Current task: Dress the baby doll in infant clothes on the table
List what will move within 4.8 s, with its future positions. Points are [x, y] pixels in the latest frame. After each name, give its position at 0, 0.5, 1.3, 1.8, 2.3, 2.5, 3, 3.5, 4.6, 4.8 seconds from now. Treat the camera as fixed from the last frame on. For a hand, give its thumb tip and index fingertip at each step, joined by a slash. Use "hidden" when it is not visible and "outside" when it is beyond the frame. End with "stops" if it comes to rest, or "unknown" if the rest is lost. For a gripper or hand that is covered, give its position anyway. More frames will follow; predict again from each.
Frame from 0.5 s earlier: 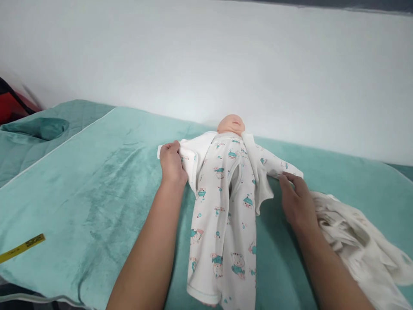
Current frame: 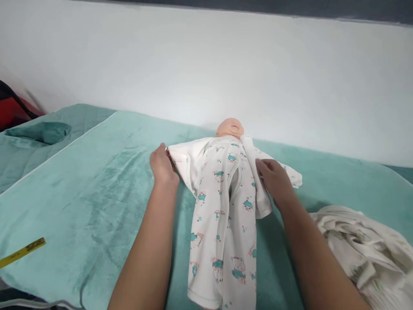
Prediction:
baby doll: [228, 150] [228, 150] [228, 150] [228, 150] [228, 150] [228, 150] [228, 150] [229, 154] [248, 150] [244, 151]
white printed baby shirt: [252, 159] [265, 170] [255, 170] [257, 173] [260, 176] [260, 173] [257, 170] [195, 173] [209, 170] [206, 170]
right hand: [258, 161]/[257, 165] [298, 169]/[299, 180] [256, 171]/[251, 155] [257, 166]/[256, 151] [257, 149]/[251, 147] [265, 151]/[259, 148] [260, 144]/[254, 138] [197, 149]/[198, 150] [213, 137]/[227, 136] [211, 138]/[225, 139]

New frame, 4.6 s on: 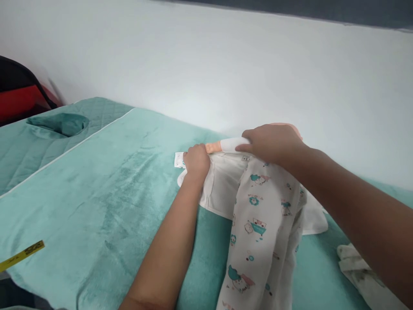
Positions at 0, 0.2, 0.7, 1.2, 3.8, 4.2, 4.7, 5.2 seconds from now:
baby doll: [276, 167] [272, 167] [252, 164] [236, 165] stops
white printed baby shirt: [226, 181] [224, 180] [214, 180] [213, 179] [292, 221] stops
white printed baby pants: [266, 232] [266, 232] [266, 232] [266, 232] [265, 257] [270, 265] [260, 264] [261, 258]
left hand: [201, 154]/[205, 154] [202, 150]/[206, 145] [198, 151]/[204, 146] [202, 155]/[208, 138] [238, 179]/[227, 165] [243, 180]/[231, 182] [240, 202]/[233, 189] [232, 183]/[221, 186]
right hand: [236, 147]/[252, 148] [234, 148]/[249, 151] [249, 152]/[242, 147] [287, 181]/[284, 167] [269, 182]/[273, 182] [283, 180]/[291, 190] [276, 219]/[270, 204] [271, 199]/[274, 195]

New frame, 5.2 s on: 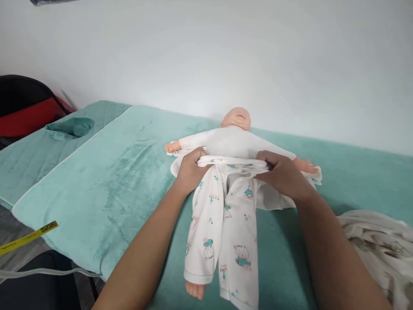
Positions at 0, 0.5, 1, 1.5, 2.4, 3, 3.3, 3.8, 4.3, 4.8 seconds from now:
white printed baby pants: [225, 220] [229, 216] [225, 223] [223, 225] [222, 243] [229, 244] [230, 260] outside [214, 299] outside
left hand: [213, 163]/[203, 166] [207, 160]/[208, 162] [200, 190]/[201, 188] [197, 205]/[196, 204] [204, 300]/[206, 237] [215, 309]/[218, 256] outside/[218, 268] outside outside/[203, 267] unknown
right hand: [252, 175]/[256, 171] [252, 177]/[254, 173] [254, 197]/[257, 195] [244, 227]/[258, 224] outside/[246, 246] outside/[243, 259] outside/[243, 283] outside outside unknown

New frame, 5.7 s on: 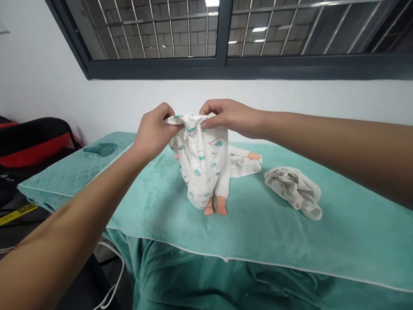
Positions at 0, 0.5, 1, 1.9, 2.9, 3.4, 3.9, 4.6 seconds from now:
baby doll: [227, 164] [227, 164] [214, 149] [166, 134] [169, 144] stops
white printed baby shirt: [238, 164] [238, 164] [238, 164] [238, 164] [226, 158] [230, 163] [227, 150] [237, 143]
white printed baby pants: [201, 157] [185, 182] [187, 184] [187, 184] [187, 187] [185, 192] [193, 172] [220, 162]
left hand: [180, 126]/[173, 124] [203, 167]/[206, 159] [214, 156]/[211, 162] [164, 139]/[165, 144] [195, 171]/[195, 168] [193, 179]/[196, 175] [199, 137]/[202, 133] [208, 134]/[204, 132]
right hand: [201, 125]/[201, 122] [204, 152]/[205, 148] [218, 139]/[225, 140] unknown

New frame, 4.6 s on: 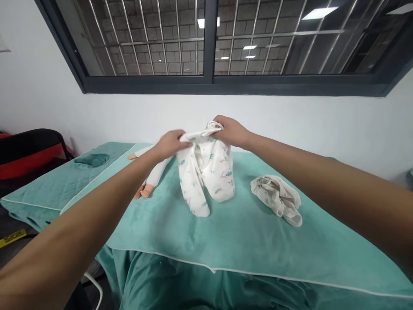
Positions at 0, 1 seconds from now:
white printed baby shirt: [216, 155] [222, 168]
left hand: [192, 146]/[188, 144] [185, 137]/[186, 139]

